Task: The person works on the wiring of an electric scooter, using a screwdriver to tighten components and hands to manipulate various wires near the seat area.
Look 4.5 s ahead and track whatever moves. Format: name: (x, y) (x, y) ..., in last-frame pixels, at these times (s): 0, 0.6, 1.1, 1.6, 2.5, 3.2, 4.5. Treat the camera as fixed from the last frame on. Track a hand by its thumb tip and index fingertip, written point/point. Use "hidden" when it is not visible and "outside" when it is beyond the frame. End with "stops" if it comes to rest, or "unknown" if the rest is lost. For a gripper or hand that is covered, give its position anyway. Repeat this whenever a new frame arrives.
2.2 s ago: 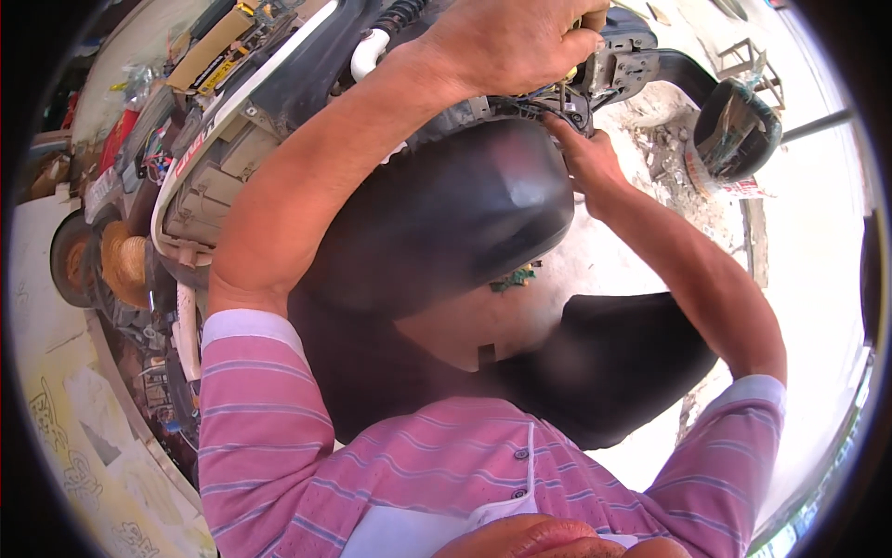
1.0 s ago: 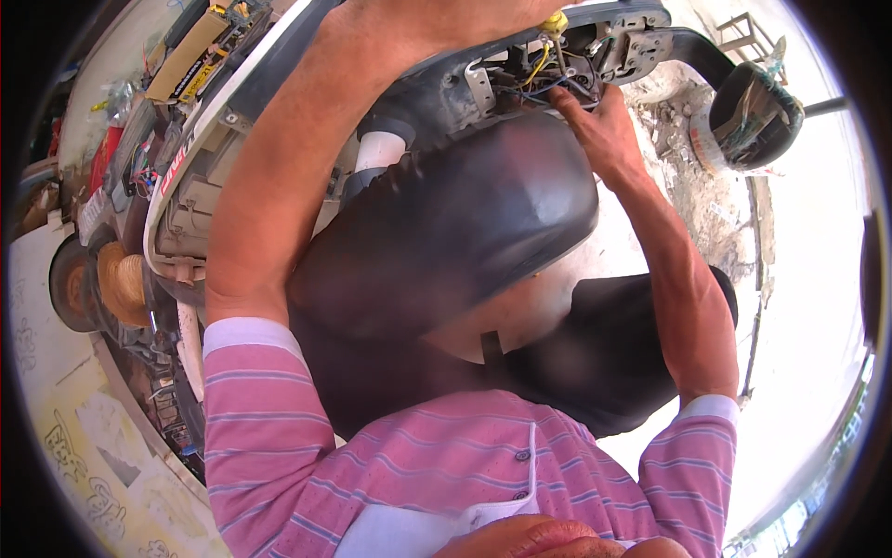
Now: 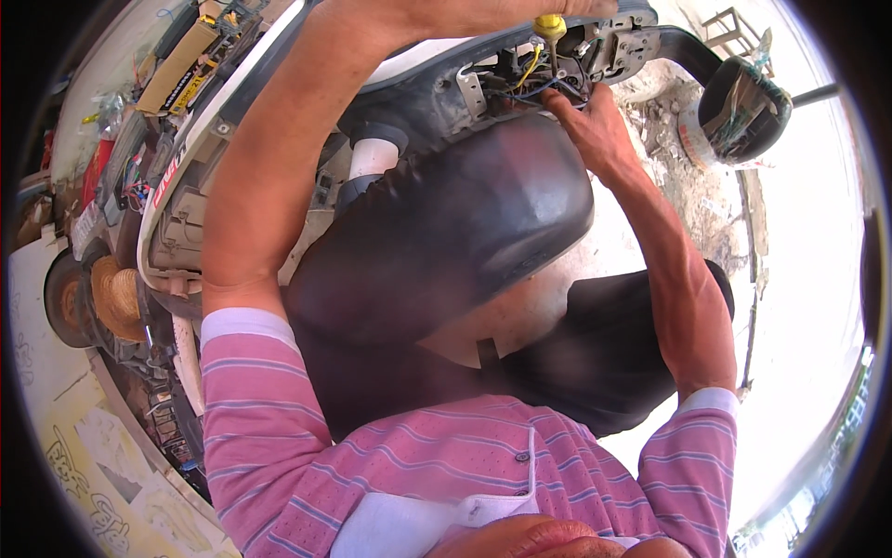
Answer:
yellow-handled screwdriver: (551, 25) (542, 24) (551, 25) (552, 28) (551, 19) outside outside
left hand: outside outside outside (588, 6)/outside outside (589, 13)/outside outside
right hand: (544, 90)/(585, 98) (543, 92)/(586, 100) (543, 92)/(586, 101) (545, 94)/(586, 102) (542, 98)/(588, 104) (547, 90)/(586, 94) (542, 78)/(584, 64)

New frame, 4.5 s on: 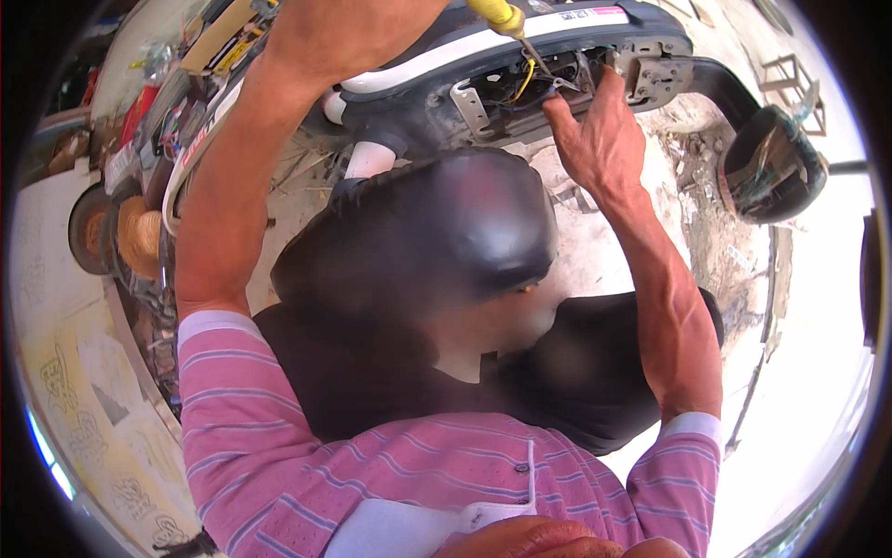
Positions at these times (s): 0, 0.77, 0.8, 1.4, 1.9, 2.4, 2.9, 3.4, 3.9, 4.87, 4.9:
yellow-handled screwdriver: (503, 18) (423, 29) (422, 22) (483, 52) outside (423, 32) (357, 65) (538, 82) (485, 102) hidden hidden
grey metal controller box: (544, 112) (533, 107) (533, 106) (534, 113) (532, 108) (530, 104) (530, 114) (541, 116) (562, 121) stops
left hand: outside (451, 39)/outside (459, 34)/outside outside (449, 11)/outside (398, 2)/outside outside (503, 103)/(512, 82) (501, 129)/(503, 103) (447, 145)/(455, 149) (437, 149)/(449, 156)
right hand: (550, 96)/(602, 85) (561, 109)/(608, 74) stops

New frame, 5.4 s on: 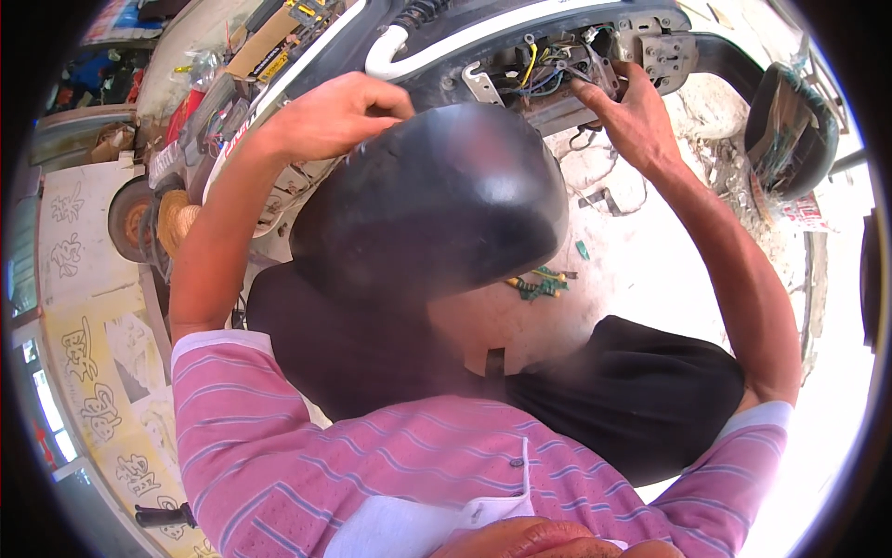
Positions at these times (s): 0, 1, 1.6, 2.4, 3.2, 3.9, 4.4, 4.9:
grey metal controller box: (564, 100) (565, 100) (552, 87) stops
bunch of yellow, blue and black wires: (539, 74) (565, 70) (559, 74) (563, 78) (559, 85) (560, 84) (568, 87) (561, 95)
left hand: (404, 128)/(401, 133) (539, 73)/(564, 55) (543, 73)/(549, 58) (559, 64)/(554, 52) (556, 64)/(558, 49) (553, 45)/(528, 37) (554, 81)/(534, 70) (555, 74)/(545, 63)
right hand: (578, 85)/(613, 72) (573, 85)/(605, 74) (588, 101)/(599, 105) (554, 86)/(547, 101) (554, 105)/(554, 122) (553, 107)/(556, 115) (553, 120)/(557, 126) (551, 127)/(551, 132)

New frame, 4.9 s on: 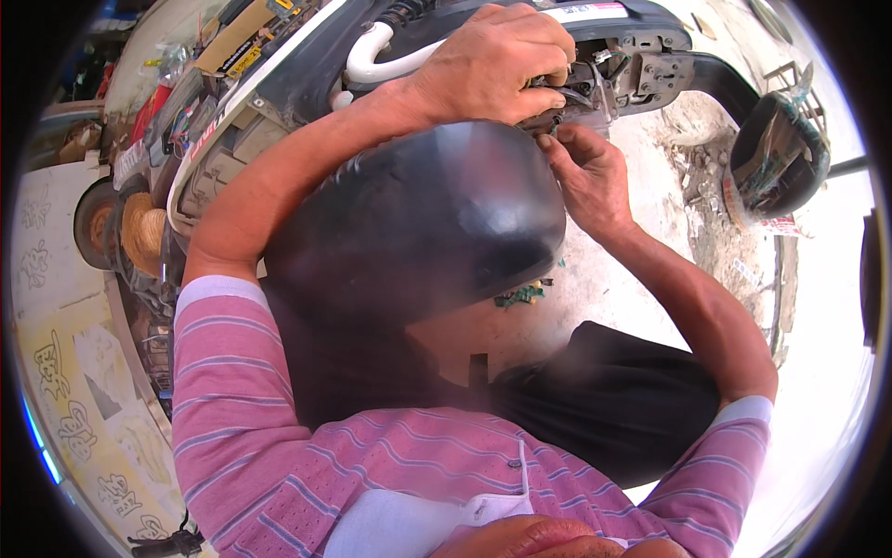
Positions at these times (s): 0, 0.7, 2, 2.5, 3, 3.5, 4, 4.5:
grey metal controller box: (571, 109) (571, 109) (582, 149) (584, 128) (601, 139) (610, 125) (598, 121) (602, 120)
bunch of yellow, blue and black wires: (556, 109) (554, 119) (564, 127) (565, 111) (550, 122) (567, 120) (546, 106) (544, 106)
left hand: (558, 89)/(548, 77) (543, 120)/(548, 115) (548, 122)/(551, 119) (546, 108)/(545, 110) (524, 156)/(522, 151) (559, 116)/(557, 116) (530, 84)/(534, 88) (528, 89)/(529, 92)
right hand: (542, 140)/(540, 144) (539, 141)/(541, 134) (588, 156)/(582, 156) (578, 142)/(572, 145) (555, 138)/(545, 140) (570, 137)/(558, 137) (558, 154)/(550, 141) (552, 162)/(560, 160)

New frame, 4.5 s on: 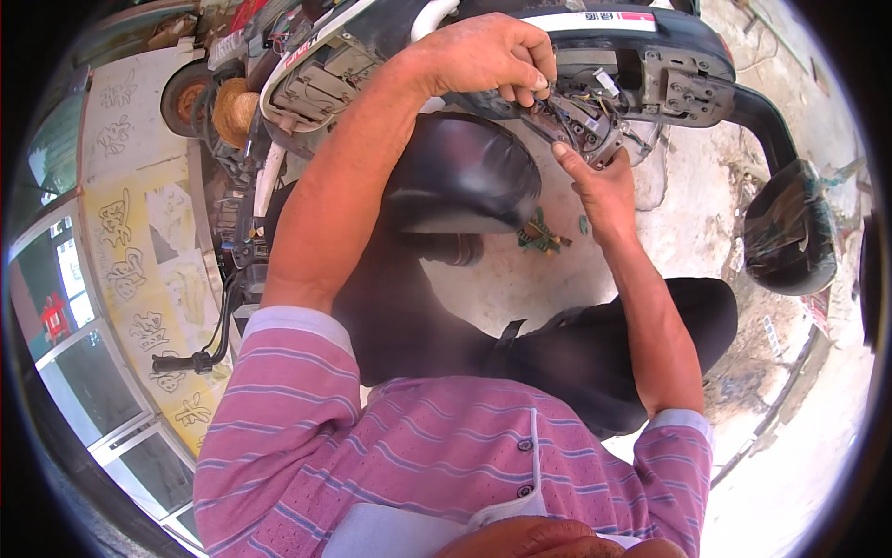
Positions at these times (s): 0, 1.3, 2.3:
bunch of yellow, blue and black wires: (552, 98) (540, 80) (551, 89)
left hand: (536, 81)/(544, 83) (521, 66)/(526, 63) (555, 76)/(560, 73)
right hand: (560, 144)/(586, 142) (582, 109)/(568, 124) (563, 136)/(566, 134)

